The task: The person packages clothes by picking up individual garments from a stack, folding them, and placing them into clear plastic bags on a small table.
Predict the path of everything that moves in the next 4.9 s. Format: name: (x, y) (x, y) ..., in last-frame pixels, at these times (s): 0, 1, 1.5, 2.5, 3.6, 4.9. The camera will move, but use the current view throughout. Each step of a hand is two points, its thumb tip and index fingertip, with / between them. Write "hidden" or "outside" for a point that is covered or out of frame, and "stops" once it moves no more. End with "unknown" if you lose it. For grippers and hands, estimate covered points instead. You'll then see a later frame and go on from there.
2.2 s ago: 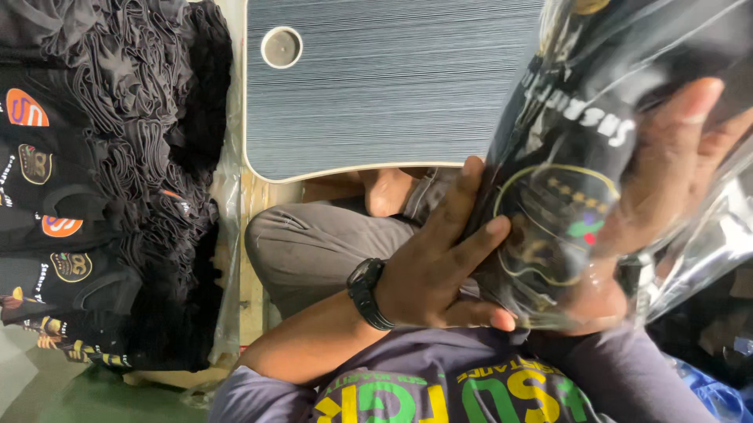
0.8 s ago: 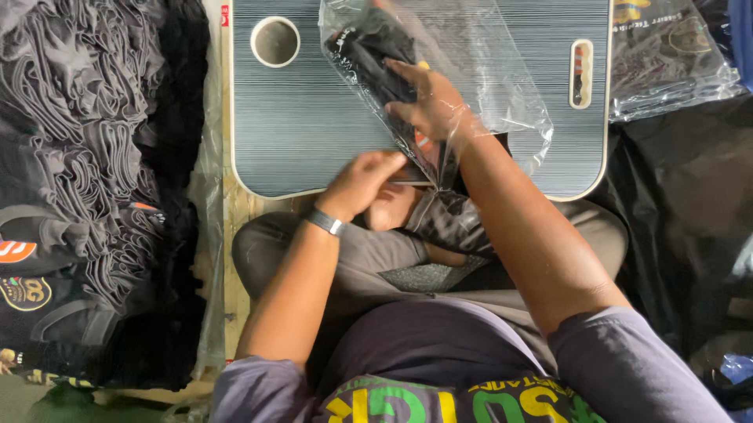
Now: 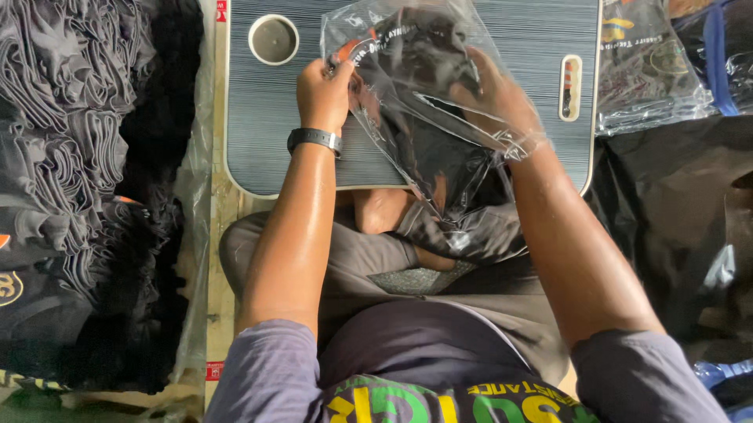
black printed T-shirt: (418, 100) (425, 88) (430, 84) (437, 77) (434, 51) (446, 74)
clear plastic bag: (429, 106) (438, 93) (446, 92) (454, 79) (439, 63) (449, 87)
left hand: (351, 70)/(345, 87) (413, 198)/(413, 194) (419, 178)/(420, 178) (433, 187)/(413, 156) (397, 172)/(411, 151) (377, 207)/(377, 187)
right hand: (469, 92)/(463, 58) (475, 162)/(451, 119) (496, 146)/(476, 136) (430, 188)/(434, 142) (407, 144)/(413, 84) (494, 204)/(499, 179)

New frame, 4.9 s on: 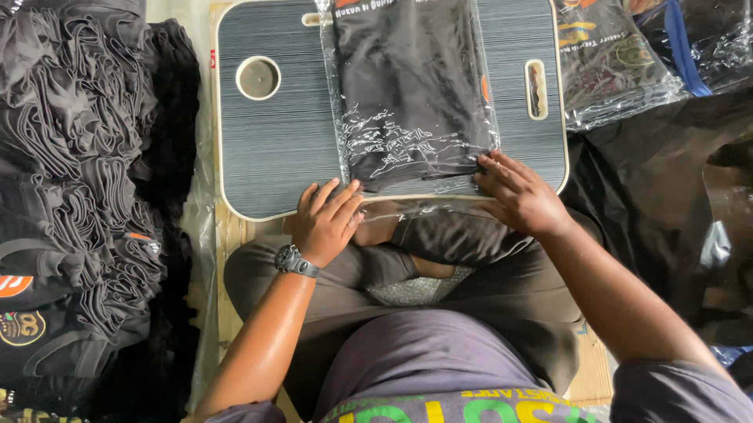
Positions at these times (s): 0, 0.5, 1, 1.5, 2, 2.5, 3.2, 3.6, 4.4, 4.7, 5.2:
black printed T-shirt: (412, 92) (412, 92) (412, 92) (412, 92) (433, 127) (621, 9) (589, 86) stops
clear plastic bag: (412, 100) (418, 96) (419, 92) (424, 92) (429, 130) (640, 10) (590, 92) stops
clear plastic bag: hidden hidden hidden hidden hidden hidden hidden hidden (673, 135) (418, 145) (353, 123)
left hand: (365, 219)/(364, 199) (350, 191)/(348, 186) (351, 187)/(358, 180) (351, 188)/(355, 174) (305, 179)/(311, 151) (334, 187)/(334, 176) (352, 188)/(347, 174) (357, 184)/(352, 168) (360, 181)/(357, 162) (316, 192)/(314, 144) (407, 258)/(399, 215)
right hand: (476, 205)/(476, 181) (489, 176)/(493, 169) (444, 187)/(428, 157) (422, 212)/(428, 167) (451, 209)/(448, 200) outside/(719, 8) outside/(750, 205) (672, 242)/(677, 235) (734, 179)/(751, 131) (477, 169)/(468, 145) (385, 199)/(382, 155)

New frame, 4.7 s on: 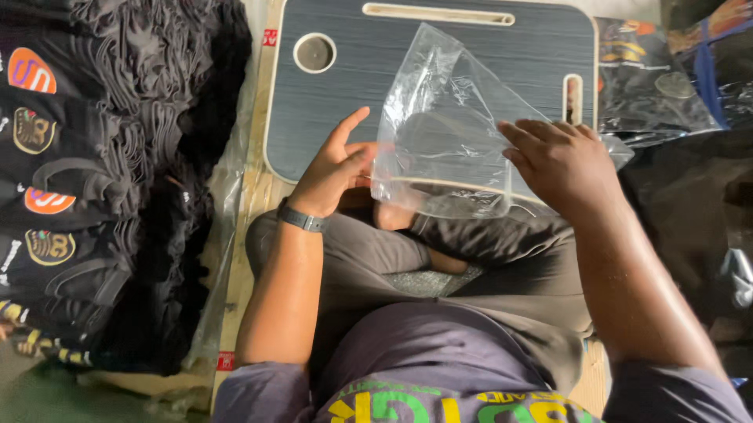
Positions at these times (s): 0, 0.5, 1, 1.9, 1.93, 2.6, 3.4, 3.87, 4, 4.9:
clear plastic bag: (459, 129) (397, 107) (383, 108) (378, 104) (381, 107) (381, 112) (381, 113) (392, 111) stops
left hand: (361, 154)/(362, 115) (431, 236)/(428, 196) (391, 142)/(385, 103) (391, 143)/(385, 104) (392, 143)/(385, 105) (399, 127)/(383, 103) (403, 124)/(396, 86) (403, 123)/(395, 85) (402, 123)/(395, 86) (399, 122)/(381, 112)
right hand: (511, 158)/(506, 135) (414, 183)/(417, 142) (454, 159)/(458, 134) (465, 151)/(464, 144) (461, 154)/(462, 145) (479, 134)/(469, 139) (480, 155)/(478, 161) (494, 202)/(489, 196) (481, 198)/(478, 174) (436, 270)/(420, 222)

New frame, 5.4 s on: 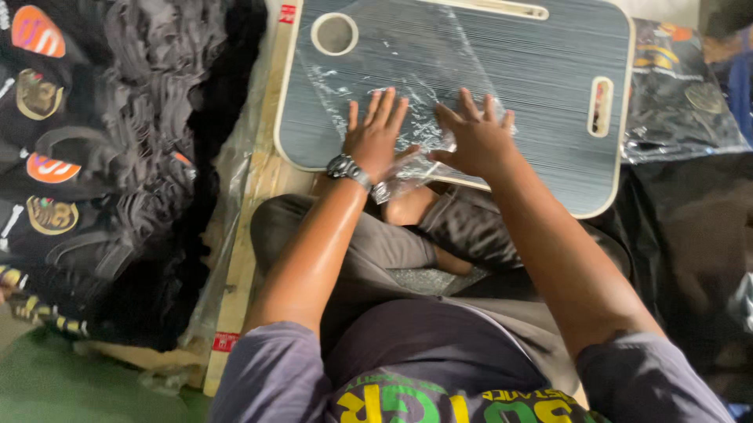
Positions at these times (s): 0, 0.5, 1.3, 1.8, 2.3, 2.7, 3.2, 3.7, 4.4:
clear plastic bag: (400, 88) (434, 85) (423, 53) stops
black printed T-shirt: (53, 71) (53, 71) (53, 71) outside outside outside (585, 184) outside (669, 270)
left hand: (427, 153)/(404, 106) (439, 145)/(413, 93) (168, 123)/(162, 126) unknown
right hand: (431, 159)/(439, 113) (500, 168)/(508, 186) (386, 201)/(430, 225) (81, 132)/(56, 54) (103, 133)/(70, 64) (203, 144)/(206, 67) (527, 233)/(511, 205) (601, 290)/(587, 251) (549, 274)/(536, 243)

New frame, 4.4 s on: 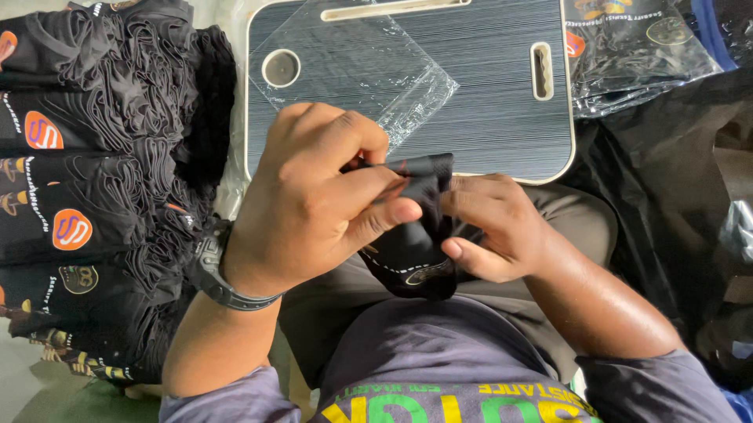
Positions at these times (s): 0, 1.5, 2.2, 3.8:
clear plastic bag: (359, 71) (356, 85) (356, 93) (384, 108)
black printed T-shirt: (409, 223) (509, 191) (419, 104) (491, 103)
left hand: (413, 211)/(388, 193) (386, 164)/(368, 140) (367, 173)/(369, 177) (388, 188)/(388, 176)
right hand: (439, 247)/(435, 221) (513, 195)/(520, 192) (423, 89)/(424, 83) (513, 58)/(537, 62)

